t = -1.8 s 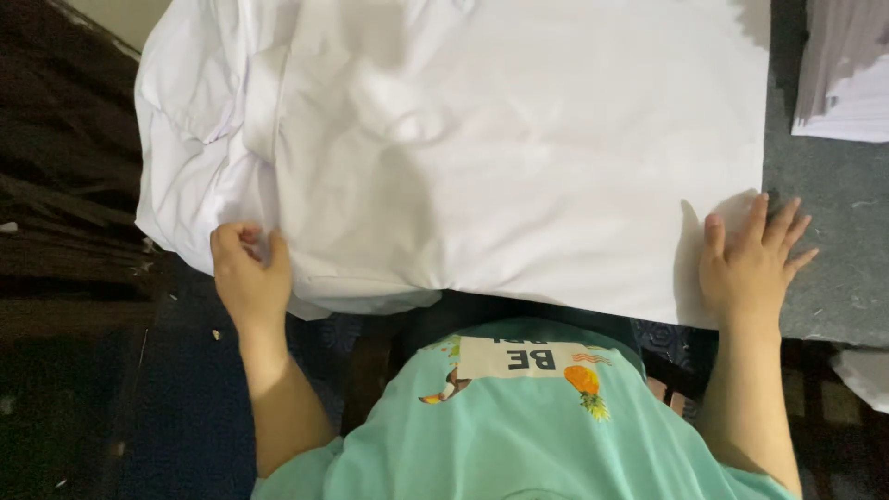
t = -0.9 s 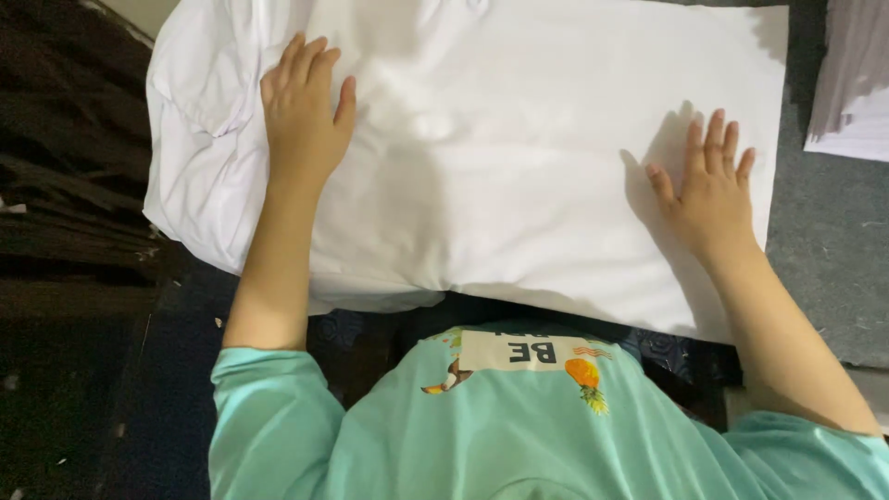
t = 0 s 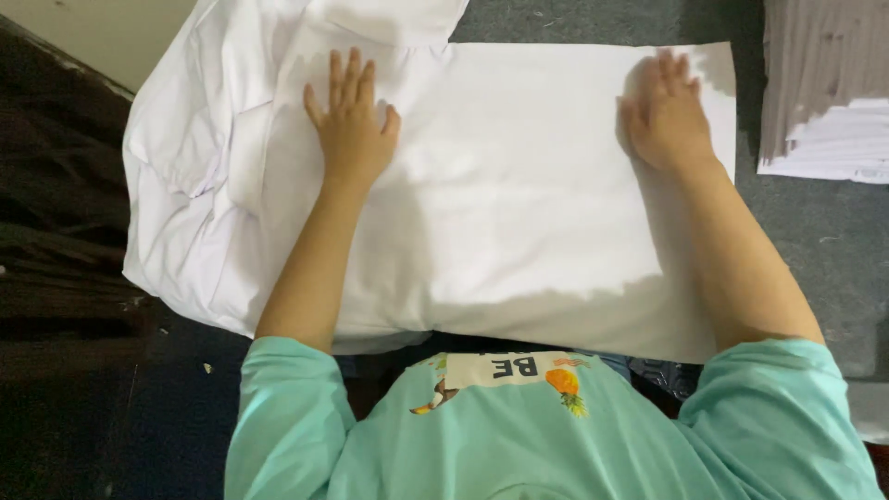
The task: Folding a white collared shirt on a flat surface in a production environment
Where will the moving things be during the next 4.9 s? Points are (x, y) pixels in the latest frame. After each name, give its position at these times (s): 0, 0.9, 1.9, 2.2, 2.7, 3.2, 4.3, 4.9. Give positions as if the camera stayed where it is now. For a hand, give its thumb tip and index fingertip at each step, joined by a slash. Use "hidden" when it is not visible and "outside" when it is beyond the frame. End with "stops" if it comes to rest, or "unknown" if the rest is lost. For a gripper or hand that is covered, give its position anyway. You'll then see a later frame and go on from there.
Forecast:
left hand: (389, 111)/(373, 63) (440, 102)/(411, 70) (511, 110)/(488, 67) (520, 88)/(497, 58) (461, 85)/(433, 57) (562, 119)/(544, 78) (529, 240)/(510, 200) (408, 242)/(381, 207)
right hand: (626, 98)/(655, 58) (676, 63)/(727, 28) (655, 78)/(693, 39) (633, 92)/(647, 58) (642, 87)/(671, 51) (613, 100)/(622, 63) (596, 113)/(613, 68) (614, 259)/(633, 219)

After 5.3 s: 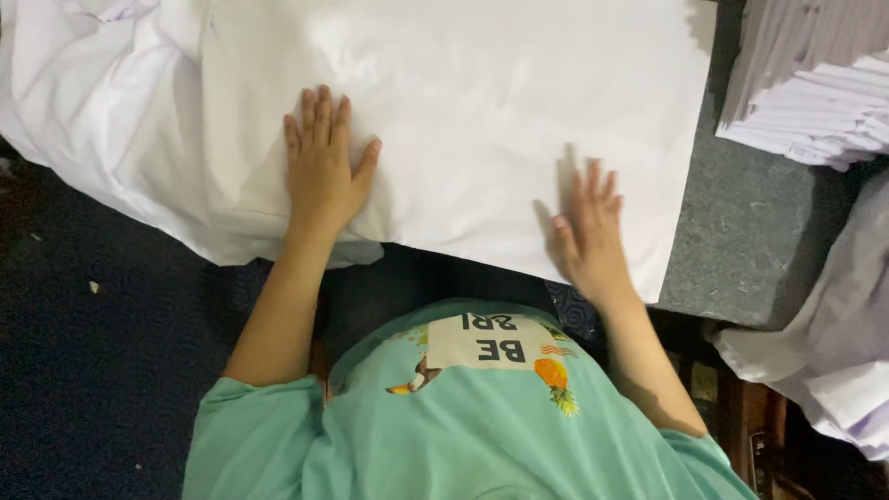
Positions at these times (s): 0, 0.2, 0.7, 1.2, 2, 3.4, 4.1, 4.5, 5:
white collared shirt: (451, 104) (451, 104) (451, 104) (451, 104) (453, 108) (498, 76) (474, 78) (495, 108) (503, 113)
left hand: (374, 141)/(342, 95) (365, 135)/(330, 89) (366, 134)/(331, 87) (367, 137)/(327, 89) (247, 190)/(212, 219) outside (220, 101)/(213, 108) (254, 158)/(257, 164) (312, 95)/(287, 96)
right hand: (556, 215)/(584, 164) (503, 238)/(502, 191) (661, 232)/(694, 213) (552, 191)/(576, 156) (658, 268)/(673, 256) (699, 189)/(695, 187) (683, 212)/(690, 230) (711, 244)/(715, 256) (720, 206)/(728, 214)

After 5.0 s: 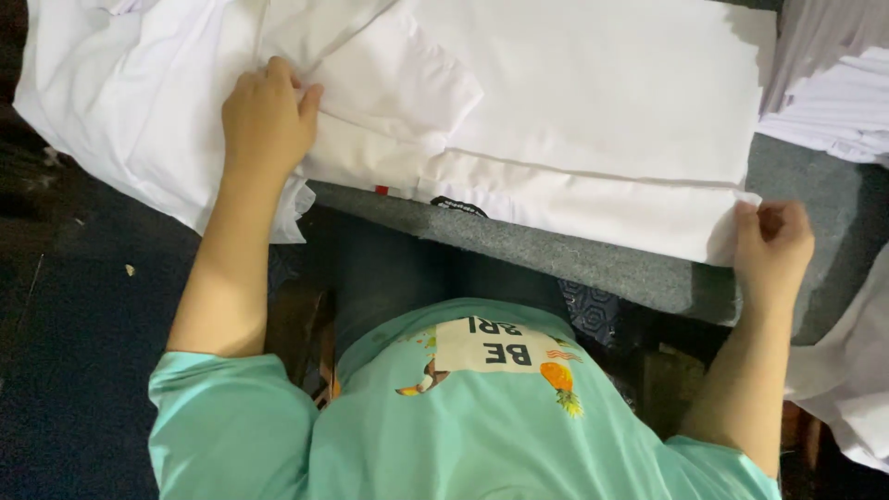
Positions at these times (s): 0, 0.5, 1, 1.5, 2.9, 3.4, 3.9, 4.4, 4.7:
white collared shirt: (514, 106) (513, 107) (503, 101) (497, 97) (515, 97) (508, 90) (514, 89) stops
left hand: (316, 88)/(290, 89) (309, 73)/(294, 61) (252, 146)/(239, 158) (247, 136)/(224, 121) (420, 171)/(399, 112) (382, 151)/(371, 127) (387, 149)/(375, 98) (389, 98)/(372, 65) (427, 130)/(388, 58)
right hand: (747, 208)/(756, 216) (743, 200)/(755, 204) (740, 180)/(746, 168) (615, 189)/(660, 144) (464, 82)/(480, 73) (428, 37)/(450, 29) outside outside/(418, 12) outside

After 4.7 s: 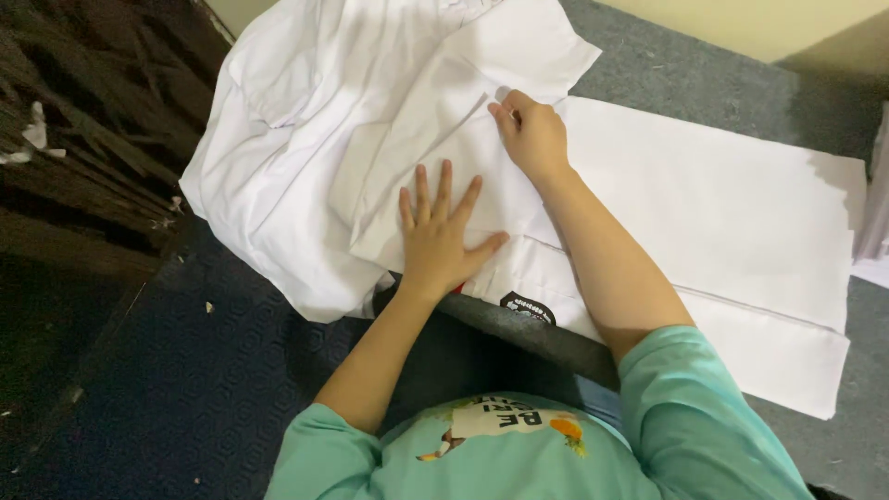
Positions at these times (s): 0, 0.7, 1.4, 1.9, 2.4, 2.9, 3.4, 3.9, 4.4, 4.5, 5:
white collared shirt: (594, 206) (593, 204) (604, 222) (602, 216) (602, 215) (603, 216) (603, 216) (603, 216) (602, 221) (602, 221) (592, 224)
left hand: (504, 237)/(478, 175) (514, 222)/(488, 169) (391, 152)/(418, 144) (434, 204)/(445, 172) (434, 212)/(433, 178) (475, 222)/(468, 182) (461, 217)/(453, 179) (461, 217)/(453, 179) (390, 215)/(384, 210) (386, 221)/(378, 218) (360, 248)/(351, 245)
right hand: (495, 107)/(506, 120) (492, 103)/(509, 111) (468, 236)/(473, 211) (515, 232)/(525, 209) (516, 233)/(515, 224) (475, 273)/(488, 216) (509, 300)/(542, 243) (797, 337)/(823, 303) (841, 336)/(859, 332) (844, 347)/(871, 336) (828, 394)/(855, 381)

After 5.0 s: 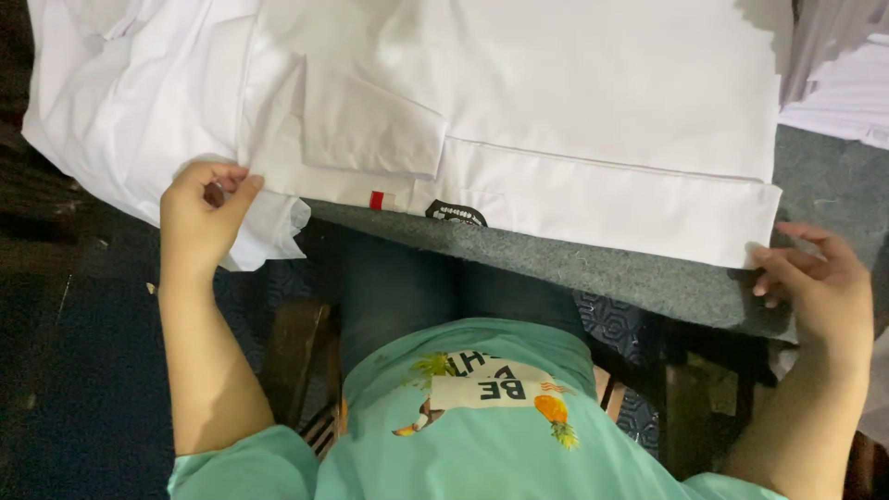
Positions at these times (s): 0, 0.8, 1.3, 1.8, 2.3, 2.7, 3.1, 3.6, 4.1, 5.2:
white collared shirt: (508, 108) (509, 110) (515, 100) (515, 100) (515, 100) (515, 100) (515, 100) (517, 110) (528, 104) (524, 135)
left hand: (257, 179)/(246, 177) (248, 175)/(234, 173) (266, 152)/(228, 129) (426, 168)/(400, 111) (411, 157)/(390, 109) (395, 161)/(370, 101) (364, 44)/(347, 13) outside outside (272, 109)/(307, 78)
right hand: (756, 250)/(780, 233) (756, 243)/(783, 227) (756, 226)/(810, 204) (550, 214)/(566, 165) (726, 206)/(782, 177) (732, 202)/(765, 168) (724, 125)/(745, 88) (763, 24)/outside (773, 53)/(774, 47) (782, 176)/(796, 145)

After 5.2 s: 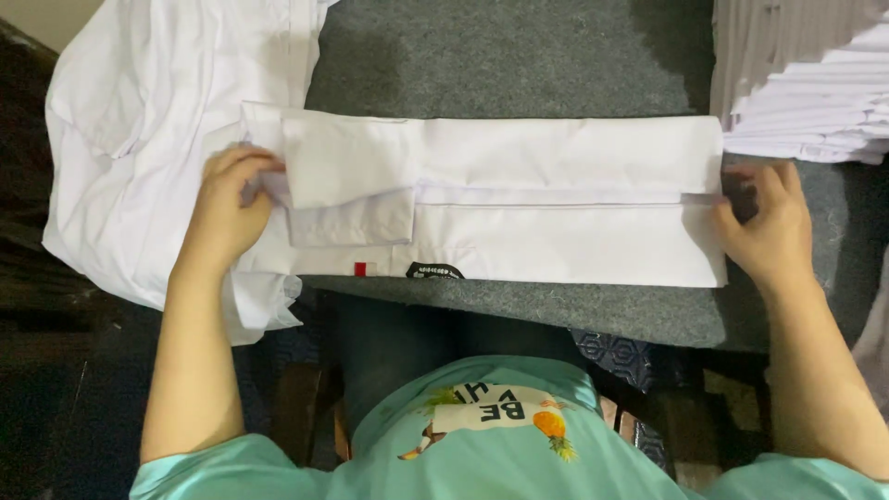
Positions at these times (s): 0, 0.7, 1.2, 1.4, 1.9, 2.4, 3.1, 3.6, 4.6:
white collared shirt: (479, 199) (480, 225) (482, 232) (481, 231) (505, 217) stops
left hand: (255, 202)/(283, 172) (232, 246)/(195, 240) (246, 122)/(208, 106) (264, 116)/(246, 134) (281, 94)/(262, 105) (375, 187)/(343, 153) (308, 161)/(278, 137) (296, 157)/(312, 127) (313, 108)/(296, 115)
right hand: (725, 204)/(731, 175) (716, 281)/(728, 302) (732, 180)/(734, 177) (708, 173)/(729, 191) (774, 174)/(795, 180) (705, 245)/(709, 213) (742, 235)/(727, 218) (745, 249)/(725, 226) (749, 162)/(774, 170)

